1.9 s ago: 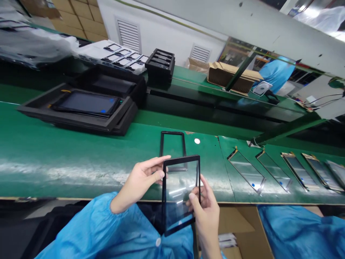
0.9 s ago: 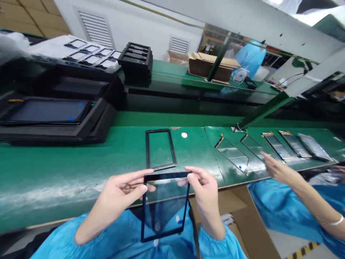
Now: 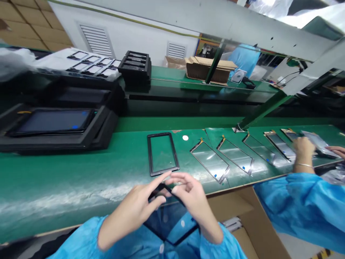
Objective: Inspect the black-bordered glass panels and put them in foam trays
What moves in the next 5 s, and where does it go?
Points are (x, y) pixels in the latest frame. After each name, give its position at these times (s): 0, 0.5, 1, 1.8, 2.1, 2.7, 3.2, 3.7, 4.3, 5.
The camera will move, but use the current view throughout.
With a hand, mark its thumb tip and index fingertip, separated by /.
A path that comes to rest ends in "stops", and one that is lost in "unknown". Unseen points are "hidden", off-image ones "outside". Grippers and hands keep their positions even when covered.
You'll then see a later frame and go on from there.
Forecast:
black-bordered glass panel: (170, 214) (164, 197) (162, 199) (157, 208) (157, 207) (164, 210) (168, 206) (165, 192) (156, 207) (134, 192)
black plastic bezel frame: (170, 214) (164, 198) (162, 199) (157, 209) (157, 207) (164, 210) (168, 207) (165, 193) (159, 206) (138, 191)
left hand: (164, 198)/(170, 175) (147, 179)/(143, 174) (146, 180)/(141, 176) (161, 186)/(165, 190) (165, 186)/(176, 181) (158, 186)/(163, 178) (160, 195)/(167, 180) (145, 179)/(144, 166) (153, 181)/(159, 172) (130, 186)/(136, 169)
right hand: (173, 186)/(171, 177) (198, 174)/(191, 184) (197, 175)/(192, 188) (187, 184)/(185, 183) (179, 186)/(173, 176) (190, 174)/(183, 191) (187, 175)/(178, 177) (194, 177)/(193, 174) (184, 178)/(185, 173) (158, 168)/(156, 167)

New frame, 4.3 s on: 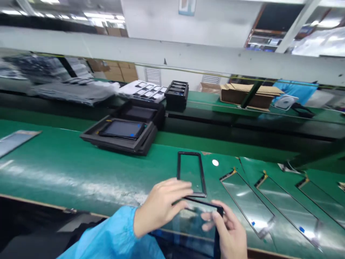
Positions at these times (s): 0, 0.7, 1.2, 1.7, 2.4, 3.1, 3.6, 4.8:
black-bordered glass panel: (186, 229) (169, 203) (132, 112) (121, 128) stops
black plastic bezel frame: (186, 229) (168, 203) (132, 111) hidden hidden hidden hidden hidden
black-bordered glass panel: (247, 203) (247, 203) (247, 203) (247, 203) (251, 218) (205, 221) (204, 213) (200, 223)
black plastic bezel frame: (191, 173) (191, 173) (191, 173) (191, 173) (187, 174) (200, 201) (200, 206) (198, 223)
left hand: (184, 199)/(190, 191) (164, 196)/(169, 181) (127, 100)/(127, 102) (160, 126)/(159, 123) (180, 156)/(181, 149) (184, 185)/(186, 172) (186, 190)/(187, 175) (187, 193)/(187, 179)
right hand: (215, 207)/(215, 201) (189, 187)/(185, 184) unknown

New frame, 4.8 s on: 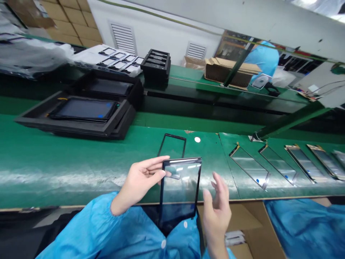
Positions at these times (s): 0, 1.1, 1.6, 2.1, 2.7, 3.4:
black-bordered glass panel: (180, 196) (174, 196) (173, 193) (175, 196) (168, 203) (172, 207)
black plastic bezel frame: (180, 194) (173, 197) (171, 194) (173, 197) (167, 204) (170, 208)
left hand: (168, 171)/(168, 158) (167, 180)/(171, 167) (159, 174)/(152, 166) (171, 182)/(179, 174) (173, 178)/(182, 174) (165, 180)/(171, 170)
right hand: (206, 188)/(210, 174) (199, 178)/(190, 181) (209, 176)/(200, 192) (201, 185)/(196, 182) (198, 182)/(188, 173) (202, 178)/(191, 187)

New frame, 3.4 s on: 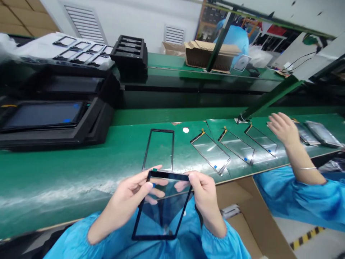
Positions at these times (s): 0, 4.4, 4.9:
black-bordered glass panel: (163, 206) (38, 121) hidden
right hand: (191, 170)/(181, 181) (172, 173)/(171, 170) (172, 170)/(167, 169)

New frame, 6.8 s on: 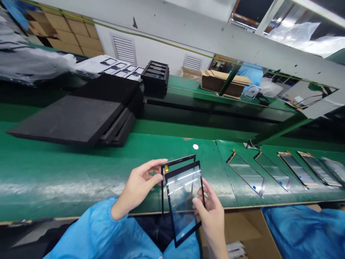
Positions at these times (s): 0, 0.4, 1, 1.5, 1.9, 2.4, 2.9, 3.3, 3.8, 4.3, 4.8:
black-bordered glass panel: (186, 203) (186, 199) (181, 198) (182, 200) (181, 211) (184, 215) (177, 213) (177, 200) (178, 201) (172, 206) (172, 215)
black plastic bezel frame: (178, 187) (179, 192) (181, 198) (181, 199) (180, 212) (181, 216) (175, 214) (175, 202) (175, 203) (170, 208) (169, 218)
left hand: (165, 175)/(166, 162) (166, 177)/(167, 164) (166, 177)/(167, 163) (165, 177)/(166, 163) (166, 188)/(169, 176) (167, 191)/(170, 179) (172, 195)/(179, 183) (159, 181)/(154, 175) (158, 181)/(153, 175) (174, 192)/(180, 192) (170, 187)/(175, 179)
right hand: (194, 196)/(200, 181) (195, 196)/(201, 180) (191, 195)/(198, 180) (191, 197)/(199, 181) (205, 188)/(204, 172) (202, 185)/(199, 184) (193, 189)/(187, 186) (210, 186)/(201, 194) (212, 189)/(202, 188) (198, 196)/(194, 191) (201, 187)/(190, 186)

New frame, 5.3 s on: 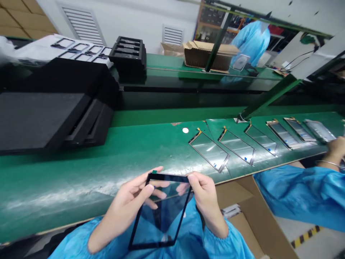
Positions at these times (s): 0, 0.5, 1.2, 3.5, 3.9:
black-bordered glass panel: (161, 210) (168, 195) (164, 204) hidden hidden
black plastic bezel frame: (161, 210) (168, 195) (164, 204) hidden hidden
left hand: (154, 181)/(160, 167) (146, 177)/(147, 170) (159, 185)/(164, 183) (203, 193)/(204, 188) (204, 195)/(206, 190)
right hand: (190, 171)/(182, 189) (206, 168)/(195, 166) (186, 182)/(182, 180) unknown

